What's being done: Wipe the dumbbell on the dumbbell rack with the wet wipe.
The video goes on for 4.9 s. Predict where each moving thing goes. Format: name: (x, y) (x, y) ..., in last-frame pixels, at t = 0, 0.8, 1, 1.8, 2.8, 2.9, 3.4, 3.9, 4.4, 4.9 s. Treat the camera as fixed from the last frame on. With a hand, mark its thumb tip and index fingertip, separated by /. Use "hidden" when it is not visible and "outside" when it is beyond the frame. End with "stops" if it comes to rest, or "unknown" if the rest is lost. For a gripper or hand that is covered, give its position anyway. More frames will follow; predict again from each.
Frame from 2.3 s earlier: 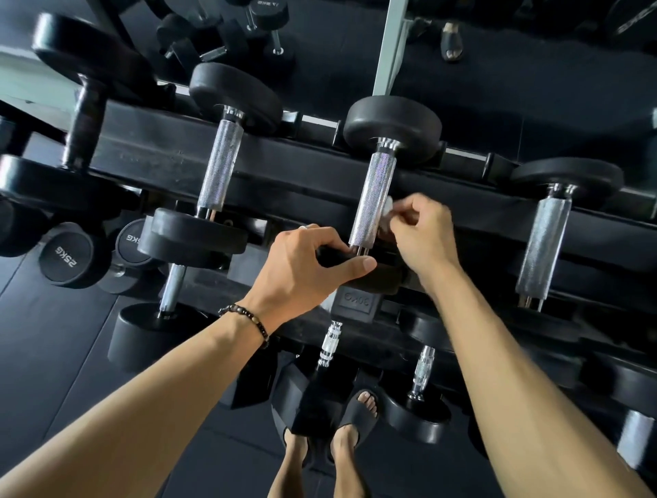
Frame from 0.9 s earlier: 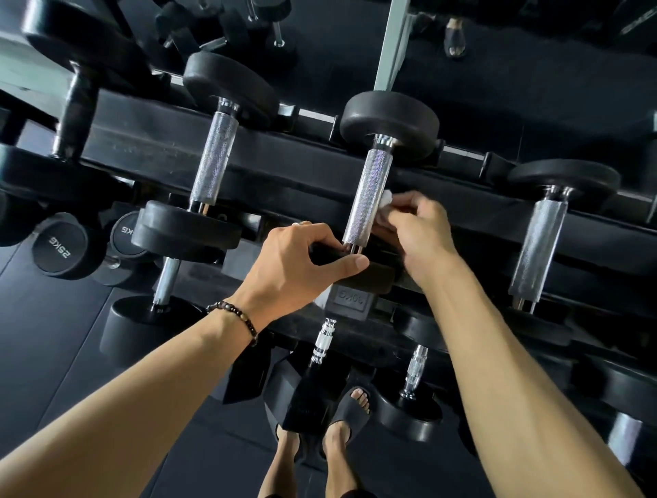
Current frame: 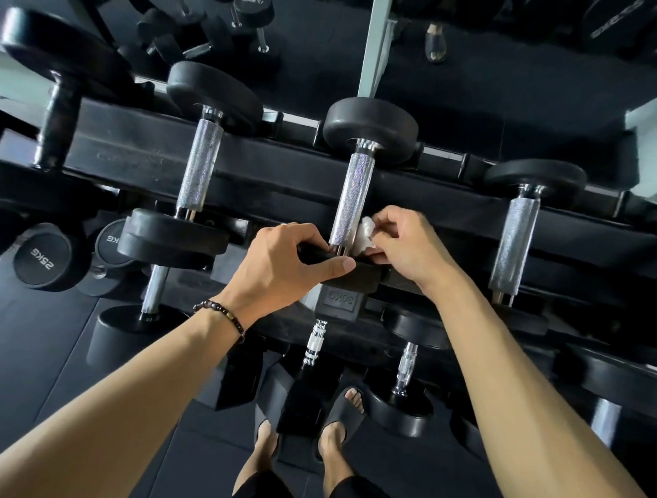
small white wet wipe: (363, 235) (365, 146) (368, 161) (369, 154) (353, 244) (359, 206) (353, 223) (333, 231) (356, 172) (356, 155)
left hand: (352, 261)/(328, 257) (369, 146)/(349, 165) (372, 165)/(358, 171) (368, 151)/(365, 152) (357, 240)/(347, 240) (366, 206)/(349, 211) (356, 223)/(343, 223) (324, 227)/(334, 228) (354, 166)/(358, 165) (350, 151)/(358, 144)
right hand: (373, 234)/(365, 230) (383, 256)/(370, 245) (384, 256)/(368, 248) (380, 256)/(365, 250) (383, 256)/(363, 255) (383, 257)/(366, 253) (322, 249)/(387, 242) (326, 251)/(381, 244) (321, 246)/(379, 242) (328, 252)/(379, 241)

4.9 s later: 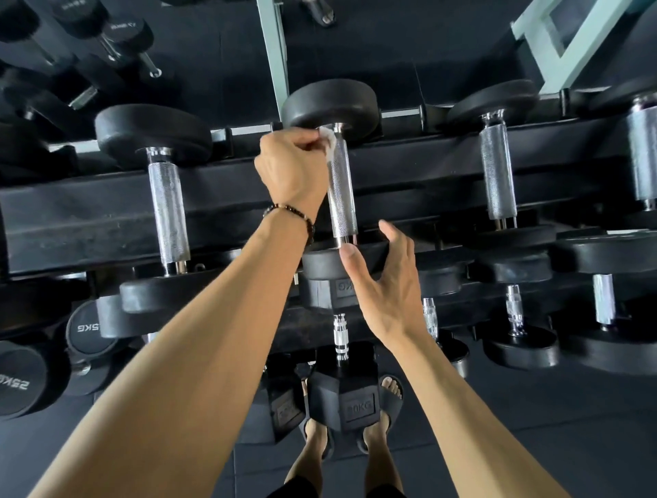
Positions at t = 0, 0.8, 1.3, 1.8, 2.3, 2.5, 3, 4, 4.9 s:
small white wet wipe: (326, 142) (328, 200) (331, 225) (333, 172) (334, 171) (340, 216) (333, 179) (340, 212) (362, 158)
round black dumbbell with chrome handle: (340, 188) (339, 188) (339, 187) (348, 186) (349, 186) (349, 185) stops
left hand: (320, 140)/(324, 130) (328, 197)/(328, 189) (333, 226)/(331, 218) (343, 178)/(333, 172) (342, 163)/(336, 159) (343, 219)/(339, 215) (329, 184)/(332, 172) (338, 210)/(343, 202) (340, 173)/(357, 156)
right hand: (348, 245)/(380, 216) (348, 243)/(375, 220) (307, 255)/(390, 216) (331, 250)/(395, 214) (332, 248)/(395, 212) (336, 249)/(396, 212) (336, 249)/(394, 212) (343, 247)/(393, 213) (345, 248)/(394, 211)

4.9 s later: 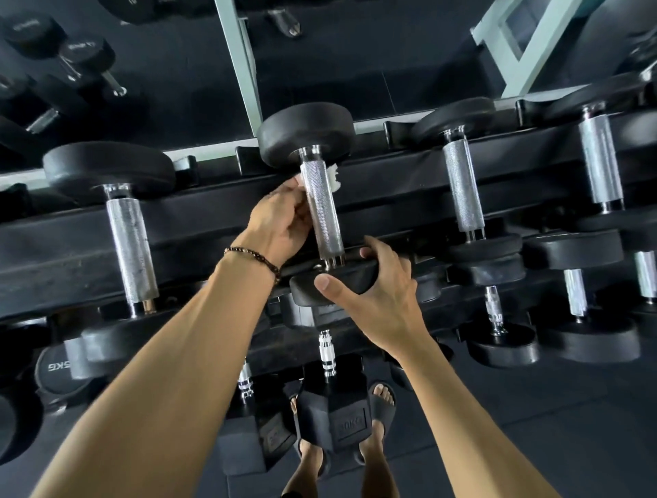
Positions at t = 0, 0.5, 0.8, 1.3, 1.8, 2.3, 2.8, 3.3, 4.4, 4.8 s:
small white wet wipe: (331, 179) (340, 235) (340, 251) (337, 226) (287, 251) (206, 299) (141, 252) (116, 222) (119, 268) (127, 274)
round black dumbbell with chrome handle: (322, 208) (322, 207) (322, 208) (321, 208) (308, 212) stops
left hand: (309, 194)/(325, 177) (310, 240)/(323, 230) (308, 258)/(332, 245) (305, 245)/(320, 227) (276, 262)/(284, 240) (199, 298)/(206, 285) (122, 329)/(125, 324) (120, 330)/(127, 319) stops
right hand: (316, 276)/(365, 231) (316, 276)/(363, 233) (315, 277)/(364, 233) (315, 276)/(364, 232) (290, 283)/(342, 234) (214, 291)/(208, 286) (147, 252)/(139, 241) (126, 221)/(122, 223) (125, 264)/(115, 271) (141, 299)/(122, 316)

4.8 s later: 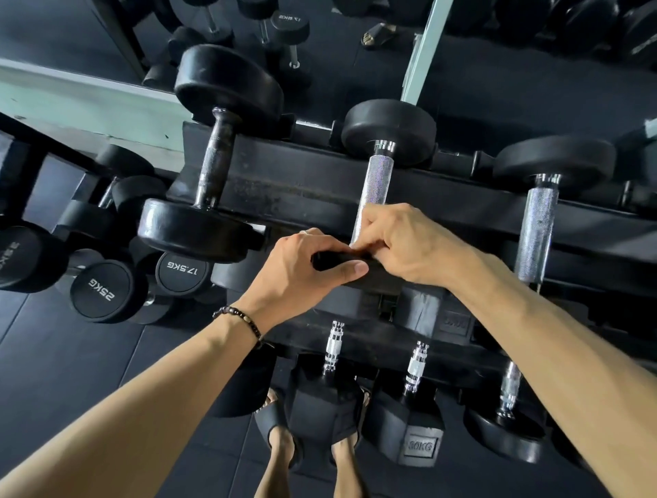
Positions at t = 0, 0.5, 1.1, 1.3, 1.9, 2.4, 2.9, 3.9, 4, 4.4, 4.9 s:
small white wet wipe: (369, 220) (374, 230) (369, 230) (387, 173) (384, 200) (386, 194) (369, 242) (387, 162) (379, 196) (379, 197) (373, 235)
left hand: (364, 263)/(357, 254) (363, 263)/(357, 254) (365, 263)/(358, 256) (364, 263)/(357, 255) (363, 262)/(355, 255) (361, 261)/(355, 253) (356, 258)/(350, 253) (342, 252)/(340, 251) (339, 253)/(339, 248) (336, 255)/(338, 250) (342, 254)/(340, 251)
right hand: (368, 246)/(349, 253) (381, 223)/(372, 226) (379, 228)/(371, 229) (395, 173)/(384, 174) (388, 209)/(383, 205) (390, 196)/(383, 192) (374, 244)/(370, 247) (390, 173)/(386, 159) (381, 208)/(375, 197) (377, 210)/(377, 198) (374, 240)/(375, 235)

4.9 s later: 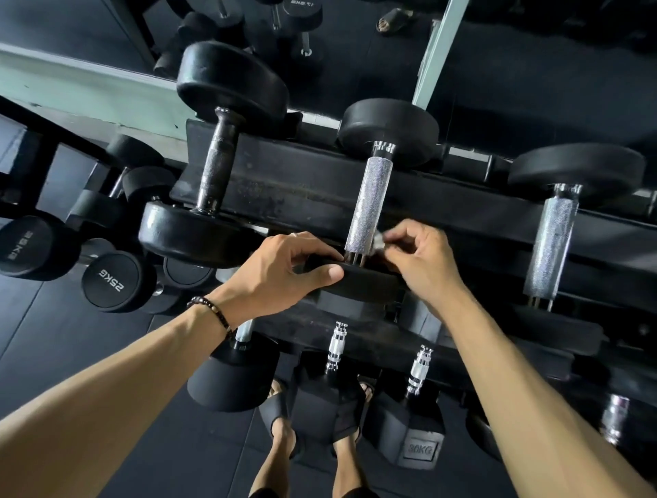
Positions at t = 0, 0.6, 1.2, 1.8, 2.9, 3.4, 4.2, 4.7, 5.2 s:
small white wet wipe: (377, 242) (383, 239) (398, 166) (387, 228) (376, 239) (382, 236) (401, 158) (386, 169) (375, 245)
round black dumbbell with chrome handle: (369, 205) (369, 205) (369, 205) (369, 205) (369, 205) (373, 214) stops
left hand: (343, 266)/(342, 259) (388, 233)/(390, 220) (372, 170)/(396, 170) (374, 217)/(376, 232) (361, 234)/(365, 240) (361, 229)/(369, 238) (390, 156)/(396, 166) (382, 180)/(384, 176) (368, 246)/(369, 248)
right hand: (378, 247)/(379, 243) (388, 243)/(386, 229) (408, 277)/(394, 260) (408, 278)/(393, 260) (374, 272)/(397, 254) (340, 274)/(420, 259) (344, 275)/(416, 254) (344, 273)/(414, 255) (347, 275)/(411, 256)

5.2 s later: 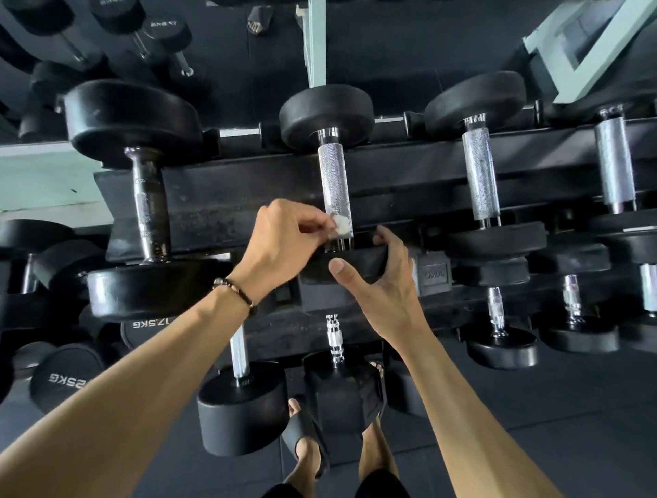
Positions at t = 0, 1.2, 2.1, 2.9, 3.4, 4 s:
small white wet wipe: (340, 226) (331, 181) (327, 172) (328, 174) (327, 166) (361, 203)
round black dumbbell with chrome handle: (335, 191) (340, 190) (346, 190) (351, 187) (349, 187) (341, 188)
left hand: (334, 230)/(336, 231) (328, 197)/(329, 192) (330, 190)/(332, 186) (329, 191)/(333, 183) (327, 190)/(336, 180) (327, 203)/(345, 190)
right hand: (329, 261)/(374, 224) (348, 260)/(374, 227) (361, 259)/(377, 229) (361, 259)/(380, 229) (363, 260)/(376, 231) (353, 261)/(374, 233)

